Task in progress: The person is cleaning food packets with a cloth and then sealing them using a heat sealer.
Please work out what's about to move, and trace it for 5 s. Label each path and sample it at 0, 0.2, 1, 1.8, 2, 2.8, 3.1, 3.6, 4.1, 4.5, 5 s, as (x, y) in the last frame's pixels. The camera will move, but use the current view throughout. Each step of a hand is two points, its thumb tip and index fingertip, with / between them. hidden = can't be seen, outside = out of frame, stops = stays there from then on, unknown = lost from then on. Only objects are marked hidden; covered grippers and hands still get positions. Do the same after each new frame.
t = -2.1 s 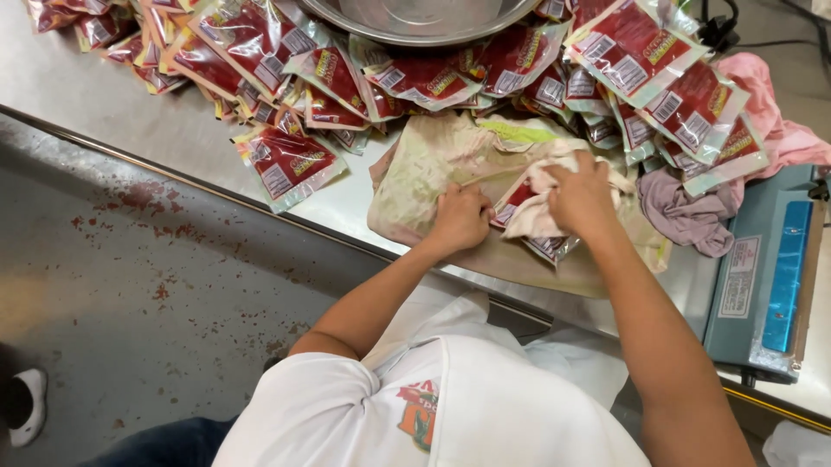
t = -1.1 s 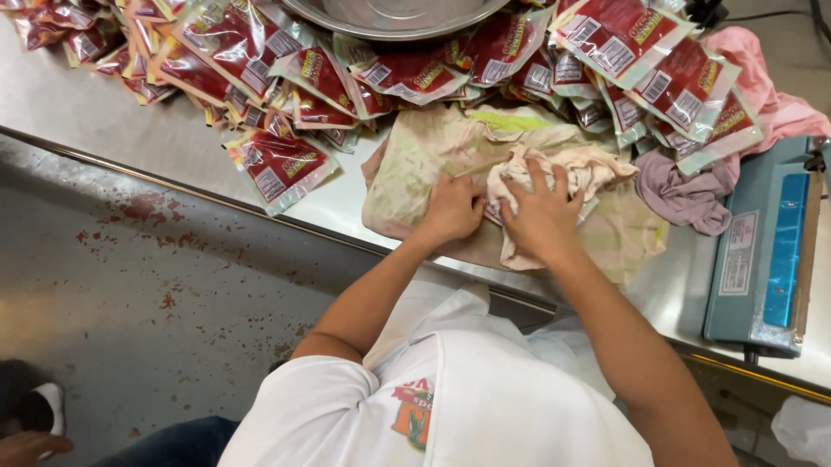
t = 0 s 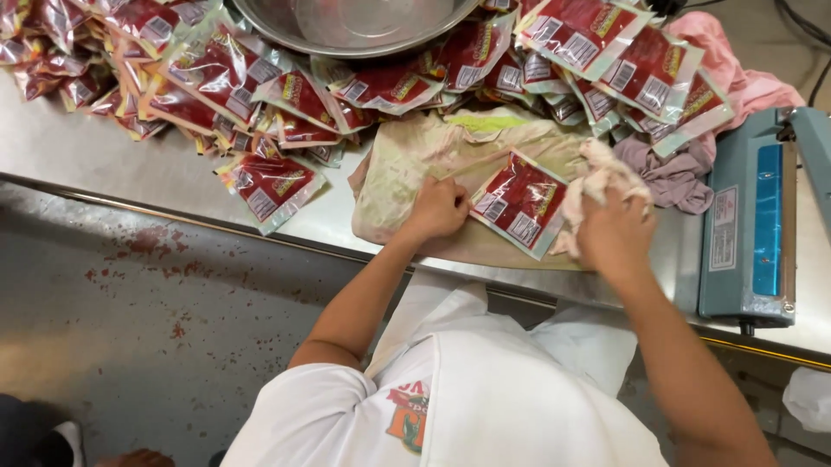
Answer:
red food packet: (521, 202) (517, 198) (519, 199) (523, 191) (520, 189) (518, 190) (515, 189) (522, 196) (525, 204) (483, 202) (515, 199)
pink-stained white wiping cloth: (600, 188) (587, 192) (606, 184) (631, 206) (628, 203) (608, 211) (607, 204) (599, 215) (602, 219) (542, 184) (575, 167)
left hand: (469, 203)/(462, 209) (471, 203)/(464, 208) (473, 203)/(464, 209) (539, 236)/(537, 223) (531, 233)/(531, 228) (533, 222)/(523, 229) (532, 223)/(523, 229) (519, 249)/(522, 245) (493, 209)/(494, 202) (466, 193)/(462, 195) (465, 194)/(461, 199)
right hand: (588, 224)/(585, 202) (544, 239)/(549, 213) (580, 224)/(580, 187) (586, 253)/(591, 226) (581, 249)/(587, 223) (555, 261)/(542, 232) (561, 251)/(545, 231) (552, 261)/(538, 250) (599, 205)/(590, 183) (494, 202)/(484, 179) (560, 176)/(553, 152)

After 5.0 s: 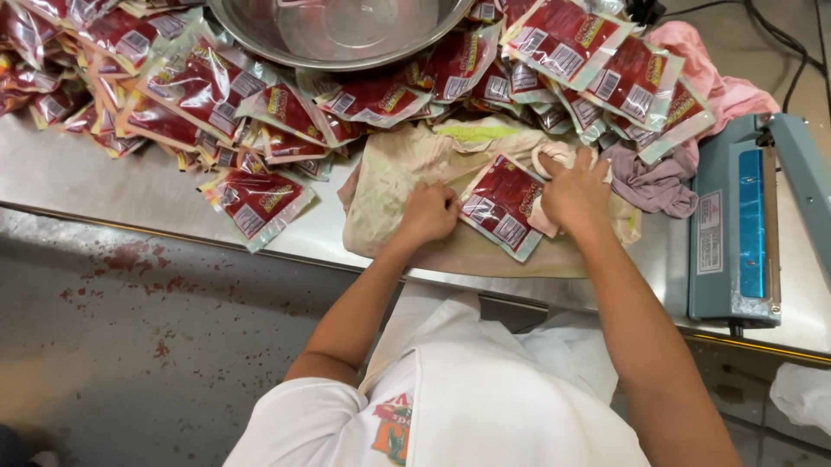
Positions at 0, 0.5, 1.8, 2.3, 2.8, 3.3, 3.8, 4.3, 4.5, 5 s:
red food packet: (506, 208) (504, 205) (553, 132) (432, 23) outside outside outside hidden hidden hidden
red food packet: outside outside outside outside outside outside (437, 68) (557, 221) (544, 210) (545, 206)
pink-stained white wiping cloth: (565, 175) (554, 211) (618, 220) (624, 216) (626, 222) (623, 225) (603, 216) (645, 218) stops
left hand: (458, 204)/(453, 210) (455, 201)/(451, 208) (522, 103)/(535, 112) unknown
right hand: (551, 185)/(543, 161) (527, 265)/(512, 236) (595, 254)/(587, 224) (605, 250)/(592, 219) (604, 256)/(593, 222) (595, 262)/(588, 227) (590, 217)/(608, 197) (572, 197)/(574, 197) (587, 213)/(589, 215) (597, 213)/(598, 220)

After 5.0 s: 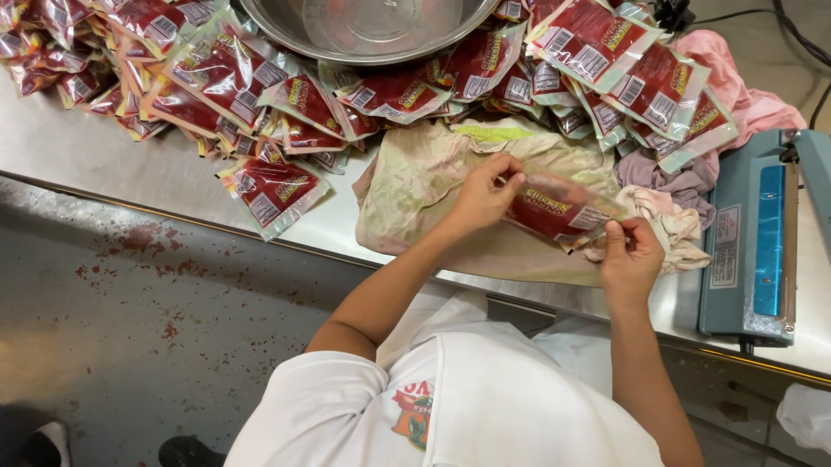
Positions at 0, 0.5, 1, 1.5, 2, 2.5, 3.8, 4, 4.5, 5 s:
red food packet: (561, 211) (554, 214) (552, 215) (549, 211) (544, 203) hidden (532, 214) (530, 214) (524, 213) (542, 213)
pink-stained white wiping cloth: (665, 227) (665, 227) (665, 227) (665, 229) (663, 212) (519, 212) (598, 188) (514, 202) (554, 219) (620, 181)
left hand: (524, 177)/(525, 175) (511, 183)/(517, 185) (508, 182)/(513, 191) (511, 178)/(515, 185) (513, 173)/(513, 175) (528, 209)/(523, 191) (517, 195)/(525, 192) (520, 204)/(525, 196) (525, 196)/(527, 198) (509, 187)/(514, 188)
right hand: (613, 221)/(614, 228) (602, 225)/(607, 228) (598, 218)/(597, 220) (705, 230)/(720, 222) (711, 222)/(748, 206) (509, 228)/(500, 156) (587, 243)/(596, 143) (501, 245)/(497, 159) (566, 227)/(577, 207) (598, 209)/(628, 153)

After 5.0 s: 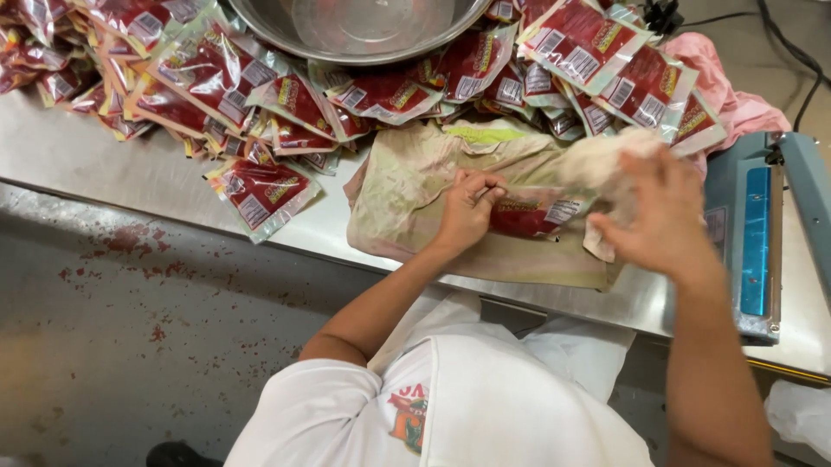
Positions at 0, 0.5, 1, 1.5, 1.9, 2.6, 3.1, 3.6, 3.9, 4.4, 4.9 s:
red food packet: (535, 213) (586, 207) (730, 281) (734, 221) (718, 223) (714, 225) (730, 228) (715, 225) (716, 225) (718, 225) (704, 208)
pink-stained white wiping cloth: (613, 182) (643, 181) stops
blue-gray heat sealer lever arm: (809, 201) (809, 201) (809, 201) outside outside outside outside outside (829, 223) (820, 225) outside
left hand: (502, 187)/(507, 188) (522, 201)/(566, 174) (700, 267)/(701, 257) (710, 214)/(703, 207) (700, 219)/(699, 211) (689, 226)/(691, 214) (689, 225)/(692, 215) (689, 224)/(692, 218) (690, 222)/(694, 217) (692, 220)/(696, 219) (663, 213)/(667, 180)
right hand: (590, 209)/(620, 154) (636, 216)/(633, 225) (789, 300)/(797, 317) outside (807, 305)/(810, 281) (803, 305)/(805, 289) outside (811, 311)/(810, 290) (811, 311)/(807, 292) (809, 311)/(802, 292) outside

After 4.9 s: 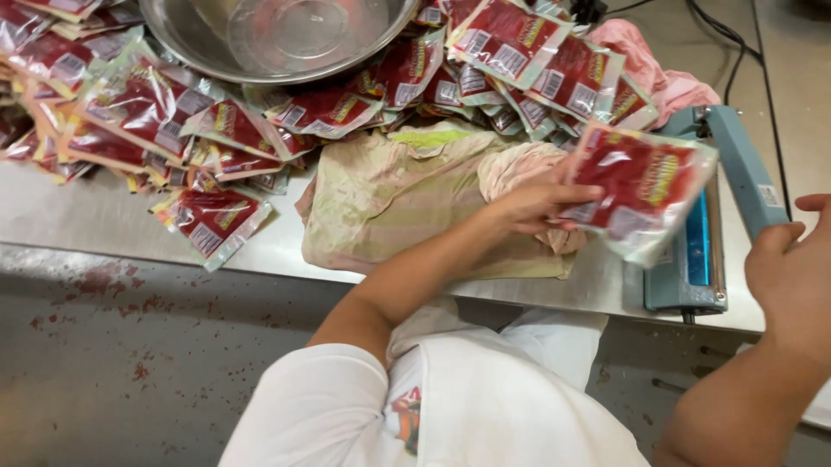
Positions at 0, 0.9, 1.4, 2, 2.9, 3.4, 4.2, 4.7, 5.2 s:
red food packet: (639, 189) (479, 212) (470, 214) (482, 208) (475, 210) (462, 230) (462, 171) (470, 210) (470, 210)
pink-stained white wiping cloth: (526, 175) (493, 149) (516, 178) (570, 181) (537, 198) (493, 187) (493, 203) (550, 179) (522, 181)
blue-gray heat sealer lever arm: (750, 179) (721, 174) stops
left hand: (601, 199)/(603, 165) (428, 206)/(425, 208) (424, 205)/(419, 210) (421, 205)/(421, 213) (427, 211)/(421, 214) (424, 212)/(420, 210) (423, 207)/(416, 212) (428, 205)/(422, 209) (425, 206)/(423, 209)
right hand: (799, 220)/(803, 209) (492, 179)/(497, 157) (483, 174)/(477, 160) (581, 215)/(580, 190) (537, 227)/(533, 200) (449, 211)/(448, 184) (445, 247)/(435, 216) (525, 214)/(526, 181) (505, 191)/(498, 168)

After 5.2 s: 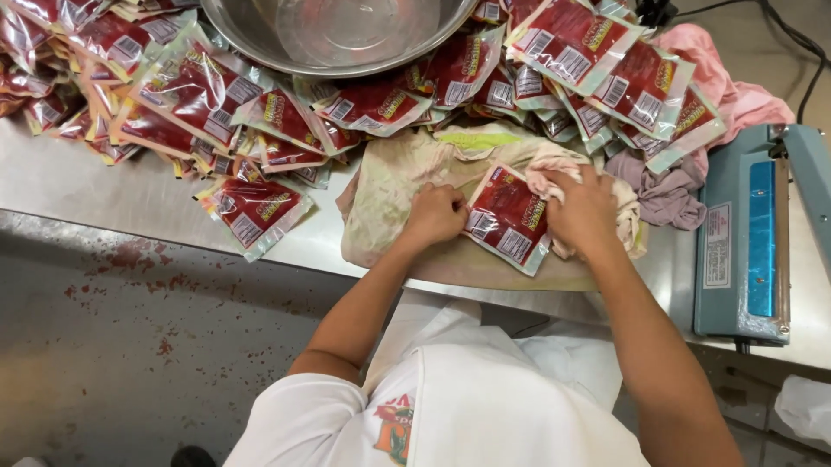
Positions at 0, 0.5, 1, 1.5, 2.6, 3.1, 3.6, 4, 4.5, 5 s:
red food packet: (512, 218) (516, 219) (516, 218) (544, 216) hidden hidden hidden hidden (560, 251) (564, 200)
pink-stained white wiping cloth: (582, 197) (615, 220) (666, 222) (666, 222) (578, 237) (571, 248) (574, 265) (578, 265) (598, 268) (613, 253)
left hand: (465, 210)/(462, 214) (469, 209)/(463, 215) (474, 207)/(462, 215) (544, 202)/(543, 129) (581, 245)/(571, 225) (557, 238)/(550, 243) (567, 246)/(562, 255) (567, 248)/(560, 252) (561, 228)/(559, 226) (555, 199)/(544, 200)
right hand: (552, 201)/(545, 176) (595, 220)/(606, 202) (553, 229)/(571, 240) (554, 204)/(560, 205) (553, 272)/(572, 190) (562, 272)/(579, 223) (573, 281)/(587, 246) (576, 282)/(587, 248) (612, 281)/(622, 245) (595, 233)/(615, 178)

